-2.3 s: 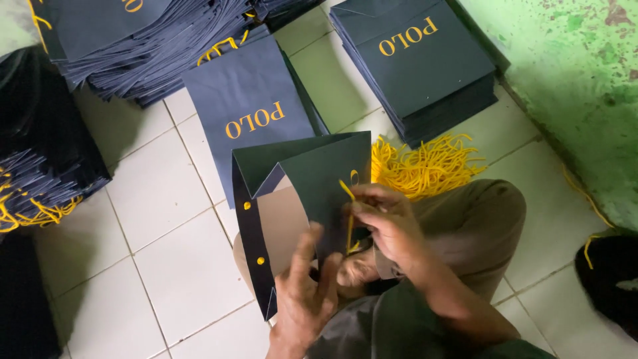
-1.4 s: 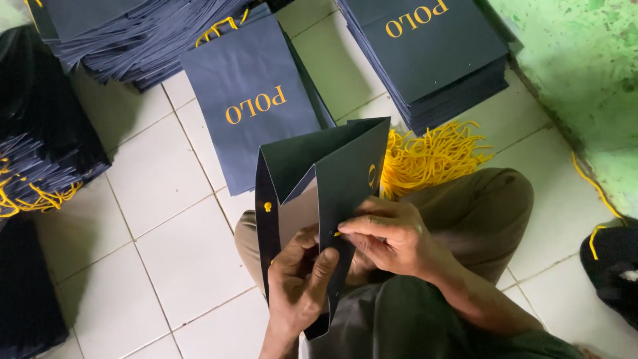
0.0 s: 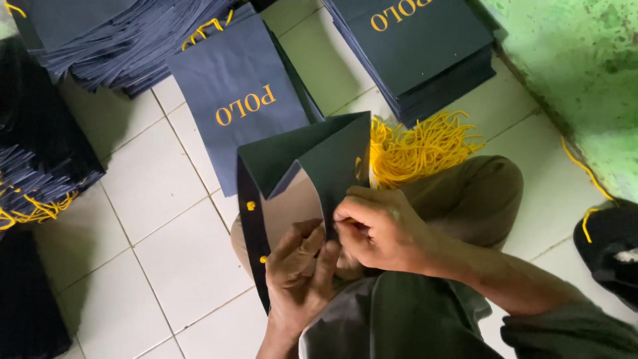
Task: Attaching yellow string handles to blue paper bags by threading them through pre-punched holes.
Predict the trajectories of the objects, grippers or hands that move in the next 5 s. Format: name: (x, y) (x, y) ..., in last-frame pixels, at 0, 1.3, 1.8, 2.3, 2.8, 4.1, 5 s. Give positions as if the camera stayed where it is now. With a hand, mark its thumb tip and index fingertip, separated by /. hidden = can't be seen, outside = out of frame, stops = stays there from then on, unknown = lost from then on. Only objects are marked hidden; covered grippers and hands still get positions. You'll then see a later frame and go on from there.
yellow string handle: hidden hidden hidden hidden hidden (379, 213) (365, 208)
left hand: (331, 245)/(335, 235) (340, 235)/(339, 234) (341, 229)/(345, 232) (343, 232)/(353, 242) (343, 229)/(347, 230) (347, 219)/(350, 225) (329, 207)/(345, 212)
right hand: (348, 219)/(346, 227) (353, 221)/(365, 236) (361, 218)/(356, 224) (362, 227)/(372, 229) (360, 226)/(365, 222) (357, 211)/(364, 222) (351, 229)/(339, 186)

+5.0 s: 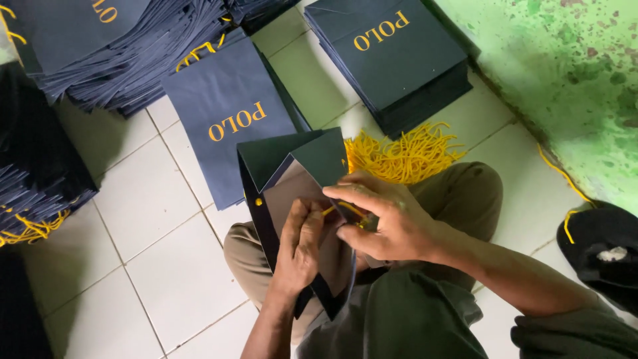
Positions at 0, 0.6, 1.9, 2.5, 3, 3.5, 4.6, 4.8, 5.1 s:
navy POLO paper bag: (294, 204) (316, 198) (311, 178) (301, 189) (299, 189) (297, 193) (314, 203) (312, 201) (315, 195)
yellow string handle: (349, 208) (355, 196) (323, 184) (334, 183) (333, 192) (334, 204) (341, 219) (339, 222) (340, 216)
left hand: (315, 209)/(331, 213) (354, 217)/(350, 213) (327, 201)/(324, 194) (323, 190)/(324, 188) (325, 194)/(331, 194) (327, 207)/(334, 206) (332, 229)/(326, 227) (331, 233)/(324, 226) (340, 233)/(317, 237)
right hand: (336, 228)/(323, 188) (370, 197)/(351, 194) (330, 185)/(325, 180) (336, 183)/(332, 178) (335, 190)/(331, 197) (331, 210)/(332, 208) (347, 212)/(372, 212) (345, 214)/(372, 215) (346, 205)/(341, 201)

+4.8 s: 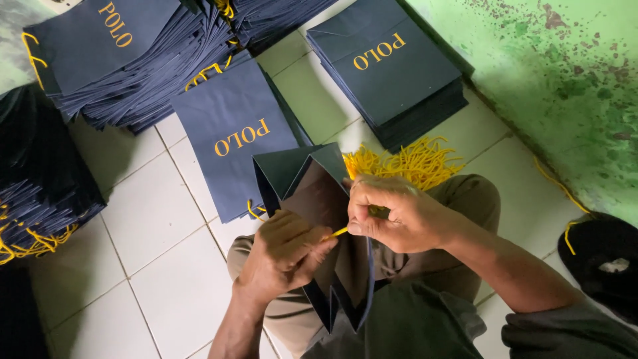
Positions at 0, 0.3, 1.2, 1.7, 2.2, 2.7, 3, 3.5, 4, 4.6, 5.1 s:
navy POLO paper bag: (315, 211) (318, 206) (304, 205) (298, 209) (290, 209) (286, 203) (283, 206) (283, 201) (283, 197) (285, 205) (284, 206)
yellow string handle: (341, 231) (342, 225) (328, 196) (324, 190) (317, 202) (356, 197) (347, 205) (322, 196) (322, 191) (325, 198) (326, 199)
left hand: (333, 241)/(327, 235) (342, 241)/(320, 246) (335, 241)/(317, 258) (315, 243)/(290, 265) (306, 246)/(284, 267) (282, 236)/(259, 264) (289, 252)/(291, 241) (307, 260)/(302, 247) (309, 256)/(306, 243) (304, 269)/(303, 251) (306, 273)/(302, 251)
right hand: (347, 223)/(372, 224) (347, 215)/(342, 211) (349, 216)/(339, 207) (341, 220)/(338, 212) (336, 209)/(333, 207) (435, 199)/(432, 197) (397, 253)/(385, 243) (316, 249)/(318, 234) (312, 249)/(304, 243) (311, 247)/(311, 245) (306, 250)/(311, 250)

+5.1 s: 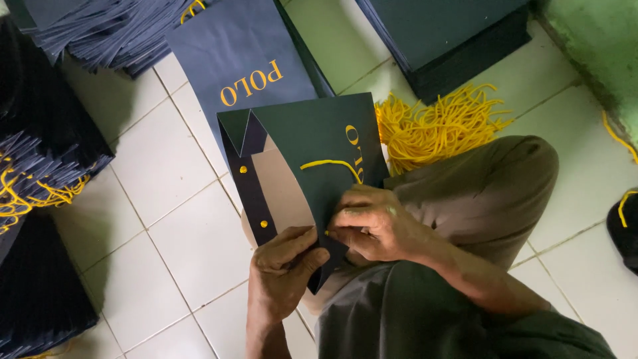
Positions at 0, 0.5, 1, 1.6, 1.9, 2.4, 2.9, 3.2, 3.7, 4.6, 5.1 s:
navy POLO paper bag: (302, 177) (309, 178) (308, 177) (316, 175) (318, 177) (319, 177) (352, 173) (343, 178) (341, 170) (330, 168) (322, 168)
yellow string handle: (353, 172) (354, 173) (352, 175) (358, 164) (363, 167) (367, 161) (404, 165) (389, 171) (395, 166) (386, 163) (373, 162)
left hand: (327, 254)/(322, 229) (322, 246)/(331, 235) (319, 247)/(327, 250) (340, 231)/(340, 232) (342, 226)/(349, 231) (342, 226)/(339, 233) (329, 228)/(334, 231) (335, 208)/(338, 212) (366, 227)/(367, 223) (358, 214)/(360, 213) (361, 217)/(368, 216)
right hand: (328, 232)/(333, 231) (331, 230)/(338, 230) (338, 236)/(339, 236) (347, 222)/(341, 221) (352, 220)/(348, 229) (347, 242)/(342, 218) (394, 200)/(388, 209) (375, 232)/(375, 231) (375, 216)/(369, 211) (378, 205)/(370, 200) (373, 214)/(370, 219)

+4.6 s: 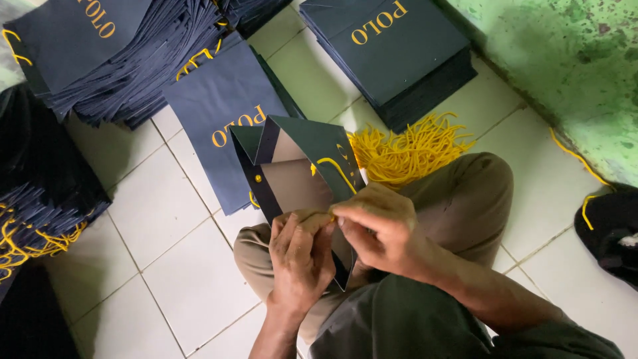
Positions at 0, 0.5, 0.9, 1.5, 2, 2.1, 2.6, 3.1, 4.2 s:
navy POLO paper bag: (299, 185) (293, 186) (292, 190) (291, 189) (291, 190) (289, 191) (297, 192) (287, 193) (282, 194)
yellow string handle: (345, 177) (335, 178) (334, 181) (334, 181) (332, 178) (332, 180) (342, 179) (327, 189) (318, 185)
left hand: (327, 223)/(329, 222) (329, 225)/(334, 222) (332, 233)/(332, 225) (318, 229)/(319, 225) (304, 239)/(305, 219) (329, 252)/(319, 211) (327, 242)/(321, 237) (332, 247)/(325, 225) (309, 233)/(310, 241)
right hand: (342, 214)/(334, 209) (339, 222)/(339, 227) (333, 228)/(341, 222) (331, 227)/(328, 225) (337, 221)/(340, 230) (342, 219)/(341, 230) (352, 226)/(347, 241) (334, 236)/(322, 221) (321, 230)/(314, 225)

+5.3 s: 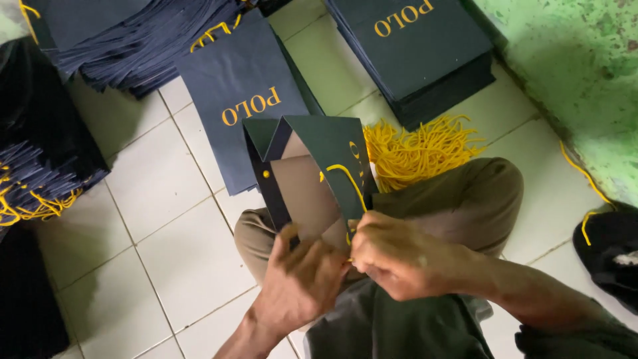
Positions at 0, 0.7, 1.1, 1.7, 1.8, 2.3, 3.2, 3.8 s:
navy POLO paper bag: (311, 184) (314, 190) (346, 179) (361, 153) (366, 158) (362, 153) (200, 118) (242, 134)
yellow string handle: (357, 191) (429, 170) (483, 144) (433, 149) (400, 133) (385, 102) (160, 167) (275, 173)
left hand: (350, 264)/(339, 261) (360, 257)/(324, 206) (280, 204)/(299, 189) (384, 203)/(384, 174) (416, 193)/(416, 160) (361, 259)/(315, 190) (247, 137)/(289, 109) (220, 182)/(211, 173)
right hand: (359, 261)/(365, 270) (446, 167)/(431, 167) (478, 153)/(481, 139) (441, 142)/(406, 112) (428, 118)/(390, 78) (433, 144)/(407, 9) (144, 222)/(123, 208) (288, 150)/(290, 135)

